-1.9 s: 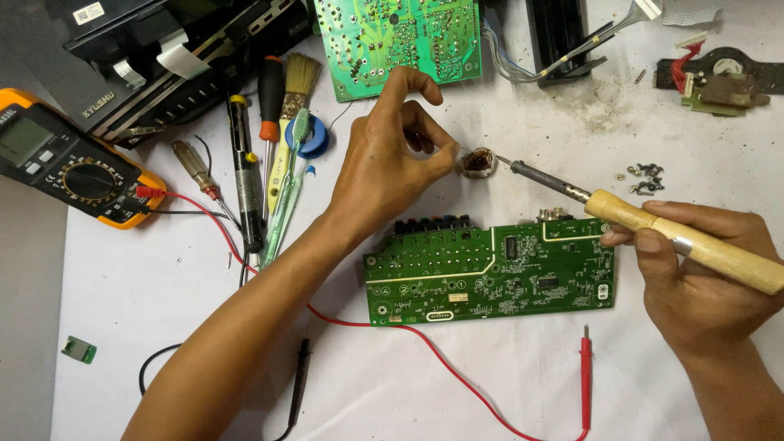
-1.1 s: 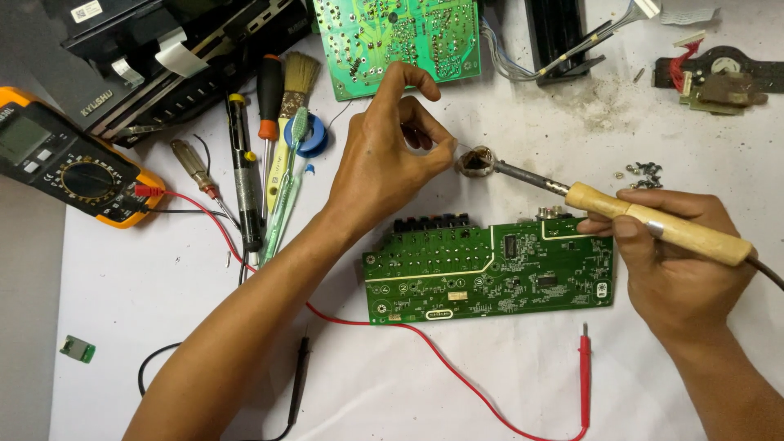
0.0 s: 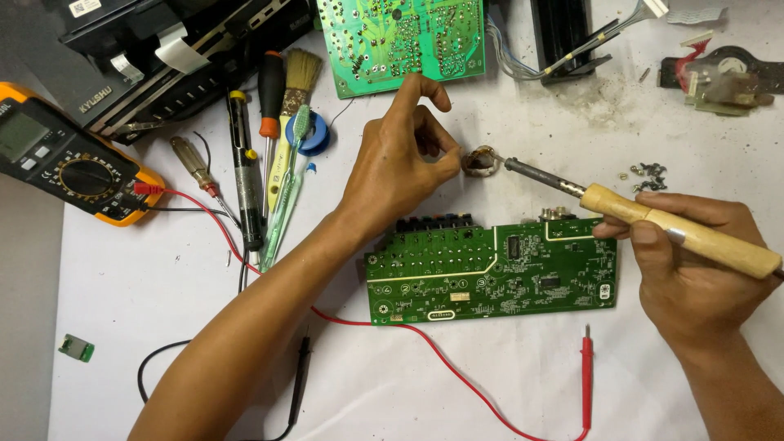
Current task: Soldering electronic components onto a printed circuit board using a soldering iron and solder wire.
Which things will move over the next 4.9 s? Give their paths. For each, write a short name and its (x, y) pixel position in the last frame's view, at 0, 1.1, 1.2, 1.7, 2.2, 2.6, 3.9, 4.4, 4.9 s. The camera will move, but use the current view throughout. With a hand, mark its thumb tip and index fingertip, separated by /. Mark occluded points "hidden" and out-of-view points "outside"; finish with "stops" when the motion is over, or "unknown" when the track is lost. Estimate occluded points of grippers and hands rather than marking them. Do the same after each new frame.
wooden-handled soldering iron: (608, 205) (614, 207) (613, 207) (611, 206) (611, 206) (611, 204) hidden (645, 275) (563, 320)
short piece of solder wire: (470, 151) (477, 148) (476, 148) (477, 148) (481, 148) (479, 145) (385, 249) (390, 256) (388, 255)
left hand: (453, 159)/(444, 115) (459, 156)/(450, 111) (452, 158)/(448, 110) (455, 158)/(449, 109) (459, 159)/(453, 112) (454, 150)/(445, 100) (372, 253)/(333, 227) (376, 261)/(346, 234) (375, 258)/(346, 231)

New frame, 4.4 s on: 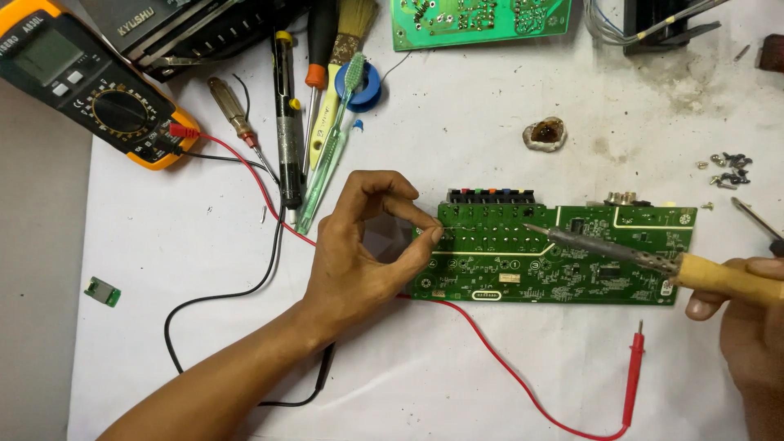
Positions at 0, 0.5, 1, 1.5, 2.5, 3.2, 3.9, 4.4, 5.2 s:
wooden-handled soldering iron: (708, 276) (622, 315) (611, 316) (612, 315) (604, 303) (606, 305) (626, 313) (624, 311) (615, 312)
right hand: (773, 292)/(744, 265) (679, 363)/(674, 308) (652, 356)/(655, 318) (651, 352)/(658, 318) (643, 350)/(643, 311) (647, 351)/(646, 312) (680, 353)/(671, 306) (678, 358)/(661, 303) (656, 353)/(660, 317)

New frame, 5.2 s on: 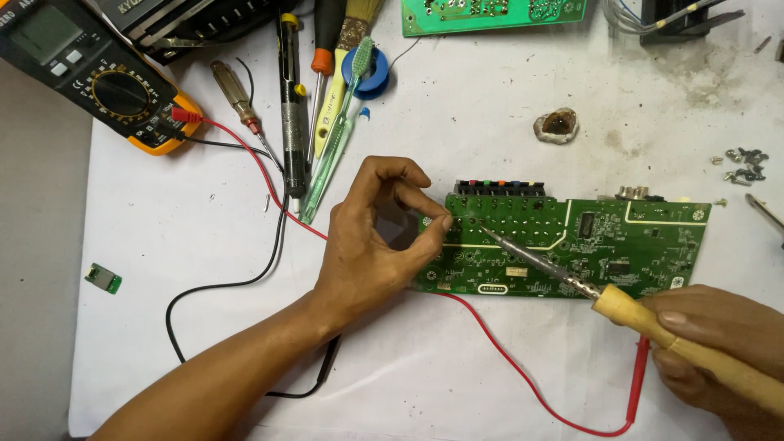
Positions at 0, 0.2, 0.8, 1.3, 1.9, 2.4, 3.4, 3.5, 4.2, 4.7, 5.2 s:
wooden-handled soldering iron: (622, 307) (621, 307) (618, 306) (617, 306) (619, 304) (620, 303) (628, 305) (630, 305) (674, 293) (710, 267) (771, 144)
short piece of solder wire: (462, 218) (462, 218) (462, 219) (461, 218) (460, 217) (460, 217) (460, 215) (460, 215) (458, 202) (459, 197) (476, 164)
left hand: (446, 220)/(419, 189) (447, 221)/(420, 190) (446, 220)/(422, 189) (446, 220)/(422, 189) (445, 220)/(418, 188) (445, 220)/(421, 189) (444, 217)/(416, 183) (443, 217)/(415, 183) (440, 205)/(407, 175) (439, 200)/(406, 176) (446, 174)/(412, 156)
right hand: (663, 350)/(669, 314) (658, 347)/(667, 313) (657, 351)/(662, 312) (657, 350)/(663, 312) (656, 348)/(661, 311) (662, 348)/(662, 312) (670, 349)/(676, 310) (671, 351)/(677, 308) (731, 328)/(733, 288) (772, 275)/(697, 283) outside

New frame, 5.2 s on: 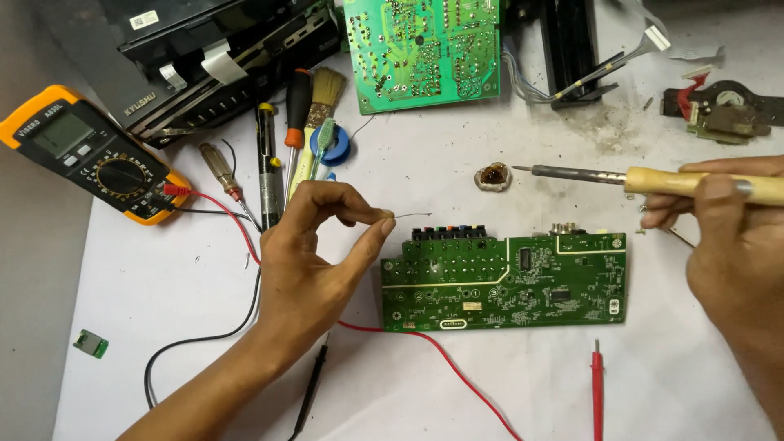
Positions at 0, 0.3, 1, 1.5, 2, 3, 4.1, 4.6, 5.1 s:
wooden-handled soldering iron: (654, 181) (626, 184) (615, 204) (640, 224) (615, 231) (580, 261) (620, 238) (627, 196) (614, 196)
short piece of solder wire: (410, 214) (443, 189) (469, 176) (462, 176) (465, 161) (431, 139) (436, 143) (474, 141) (485, 160)
left hand: (388, 224)/(358, 212) (421, 189)/(403, 162) (446, 171)/(433, 132) (435, 172)/(422, 131) (440, 154)/(407, 116) (402, 132)/(362, 88) (410, 137)/(372, 96) (451, 140)/(432, 108) (468, 155)/(451, 122)
right hand: (724, 170)/(698, 169) (675, 169)/(669, 176) (669, 191)/(653, 196) (711, 225)/(676, 212) (667, 219)/(646, 220) (628, 258)/(618, 247) (689, 247)/(649, 250) (668, 194)/(674, 186) (653, 199)/(660, 187)

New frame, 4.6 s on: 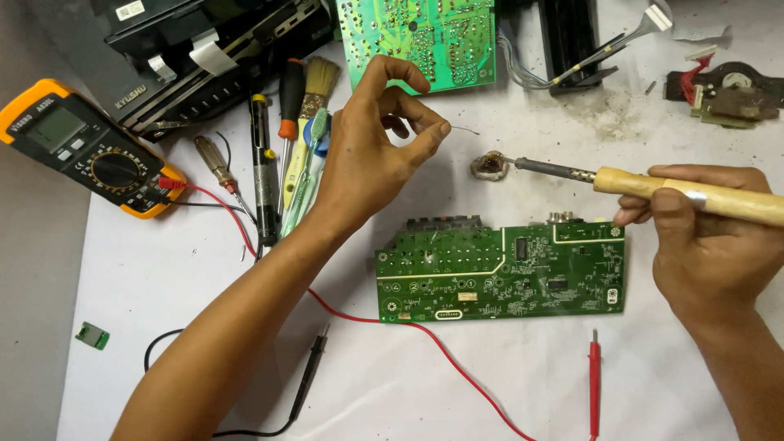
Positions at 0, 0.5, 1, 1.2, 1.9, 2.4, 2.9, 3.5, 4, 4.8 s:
wooden-handled soldering iron: (622, 184) (609, 184) (628, 188) (628, 189) (617, 193) (605, 193) (610, 195) (618, 192) stops
short piece of solder wire: (464, 129) (477, 148) stops
left hand: (441, 128)/(421, 95) (459, 143)/(441, 110) (470, 149)/(457, 116) (468, 152)/(455, 119) (458, 154)/(451, 120) stops
right hand: (664, 181)/(671, 173) (648, 187)/(656, 174) (677, 186)/(679, 177) (678, 190)/(680, 179) (658, 195)/(664, 184) (638, 202)/(649, 188) (647, 202)/(656, 189) (657, 202)/(665, 186) (669, 203)/(673, 185) (670, 203)/(675, 187)

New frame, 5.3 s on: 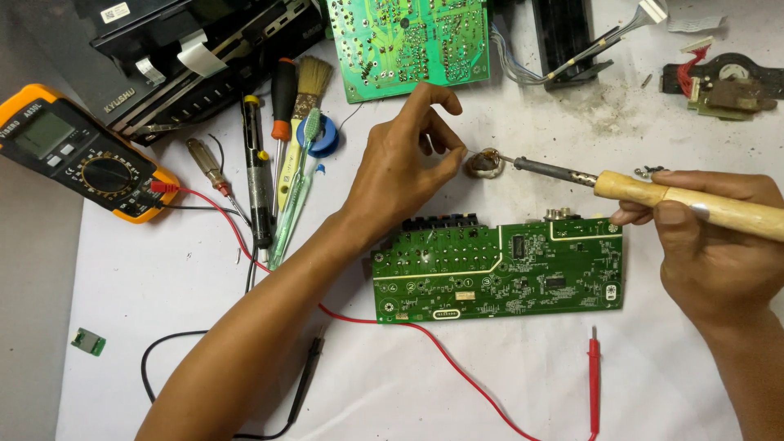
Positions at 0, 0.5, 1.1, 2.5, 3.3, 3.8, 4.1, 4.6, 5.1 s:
wooden-handled soldering iron: (622, 187) (625, 188) (615, 194) (617, 194) (628, 191) (730, 182) (647, 285) (573, 335) (577, 345)
short piece of solder wire: (477, 152) (483, 155) (487, 157) (488, 154) (487, 148) (435, 194) (411, 228) (410, 243) (412, 247)
left hand: (458, 155)/(455, 117) (467, 155)/(470, 107) (469, 157)/(481, 116) (468, 158)/(483, 117) (462, 149)/(474, 99) (410, 193)/(372, 154) (391, 233)/(356, 201) (397, 248)/(374, 212) (401, 252)/(376, 214)
right hand: (666, 198)/(672, 180) (669, 200)/(675, 179) (655, 203)/(659, 188) (654, 211)/(662, 190) (679, 201)/(676, 181) (769, 198)/(726, 202) (698, 287)/(643, 321) (606, 359)/(617, 344) (604, 340)/(640, 388)

